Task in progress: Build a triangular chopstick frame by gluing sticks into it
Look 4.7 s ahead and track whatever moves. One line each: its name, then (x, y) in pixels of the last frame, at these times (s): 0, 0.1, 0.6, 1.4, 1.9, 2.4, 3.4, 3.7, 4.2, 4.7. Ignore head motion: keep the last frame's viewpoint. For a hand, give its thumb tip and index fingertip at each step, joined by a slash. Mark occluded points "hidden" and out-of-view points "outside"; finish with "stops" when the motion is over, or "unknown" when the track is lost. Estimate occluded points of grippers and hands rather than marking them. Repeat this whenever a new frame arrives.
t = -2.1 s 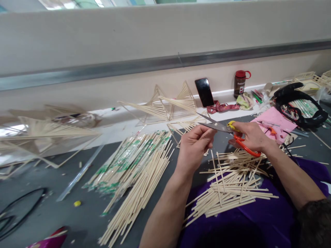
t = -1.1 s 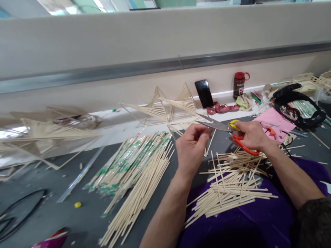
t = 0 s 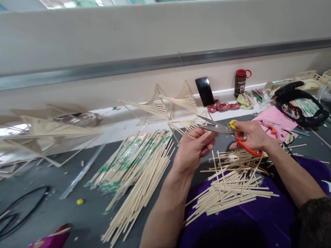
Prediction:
left hand: (219, 132)/(213, 140) (219, 134)/(214, 141) (210, 127)/(211, 130) (217, 133)/(218, 148) (213, 130)/(211, 135) (213, 132)/(214, 130) (215, 130)/(214, 139) (216, 132)/(214, 142) (212, 130)/(211, 129) (210, 132)/(211, 136)

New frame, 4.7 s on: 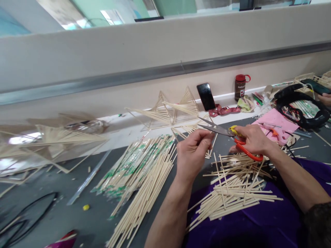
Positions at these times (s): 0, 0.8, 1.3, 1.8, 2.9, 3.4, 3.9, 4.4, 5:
wooden chopstick: (204, 143) (211, 147) (202, 142) (206, 152) (204, 142) (206, 156) (204, 138) (206, 141) (205, 145)
left hand: (212, 135)/(213, 140) (217, 140)/(218, 149) (207, 134)/(208, 144) (212, 141)/(214, 151) (214, 134)/(211, 141) (211, 135)/(214, 146) (213, 133)/(210, 133) (215, 135)/(215, 135) (215, 139)/(217, 136)
right hand: (226, 149)/(237, 140) (232, 153)/(241, 139) (225, 154)/(236, 142) (231, 156)/(238, 142) (229, 151)/(236, 140) (231, 151)/(237, 139) (231, 152)/(233, 146) (227, 153)/(235, 141) (225, 154)/(233, 140)

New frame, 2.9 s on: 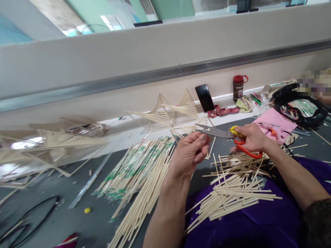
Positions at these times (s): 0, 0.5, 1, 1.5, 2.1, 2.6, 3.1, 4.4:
wooden chopstick: (202, 143) (204, 157) (202, 139) (204, 142) (203, 145) (204, 146) (211, 152) (206, 159)
left hand: (211, 134)/(208, 142) (208, 136)/(212, 146) (210, 134)/(208, 134) (212, 136)/(213, 136) (213, 140)/(215, 137) (215, 139)/(215, 149) (217, 147)/(217, 150) (217, 141)/(216, 157)
right hand: (227, 151)/(235, 140) (229, 151)/(236, 139) (229, 152)/(231, 146) (226, 153)/(234, 141) (223, 154)/(231, 140) (225, 154)/(234, 141) (228, 159)/(236, 142) (229, 158)/(238, 143)

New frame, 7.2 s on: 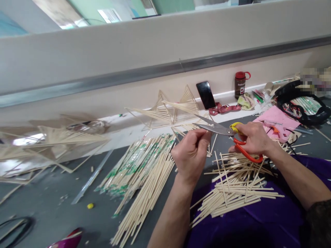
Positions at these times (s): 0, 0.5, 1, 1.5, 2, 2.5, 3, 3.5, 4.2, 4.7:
wooden chopstick: (202, 142) (206, 145) (208, 145) (208, 143) (204, 143) (211, 146) (205, 143) (200, 144) (201, 141) (210, 143)
left hand: (208, 134)/(208, 135) (214, 137)/(212, 144) (218, 138)/(214, 144) (219, 136)/(214, 146) (214, 134)/(214, 136) (222, 138)/(219, 144) (216, 134)/(215, 138) (211, 133)/(211, 135) (211, 134)/(209, 140) (222, 136)/(217, 145)

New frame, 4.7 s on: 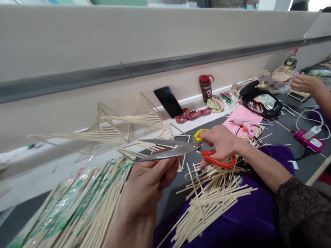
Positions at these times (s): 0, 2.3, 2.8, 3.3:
scissors with red and yellow handles: (193, 145) (188, 150) (191, 152) (196, 148)

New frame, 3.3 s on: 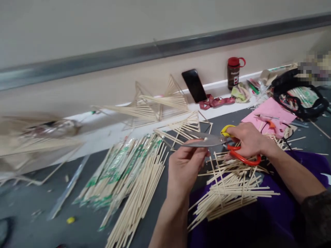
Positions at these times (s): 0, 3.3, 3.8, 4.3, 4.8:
scissors with red and yellow handles: (221, 139) (227, 130) (247, 113) (247, 139) (258, 196)
wooden chopstick: (197, 153) (197, 147) (186, 146) (197, 152) (194, 159)
left hand: (206, 144)/(205, 145) (201, 143)/(201, 143) (192, 143)/(193, 131) (203, 149)/(203, 137) (200, 156)/(202, 147)
right hand: (223, 158)/(228, 140) (220, 150)/(231, 139) (239, 126)/(244, 127) (243, 146)/(255, 143) (263, 218)/(268, 195)

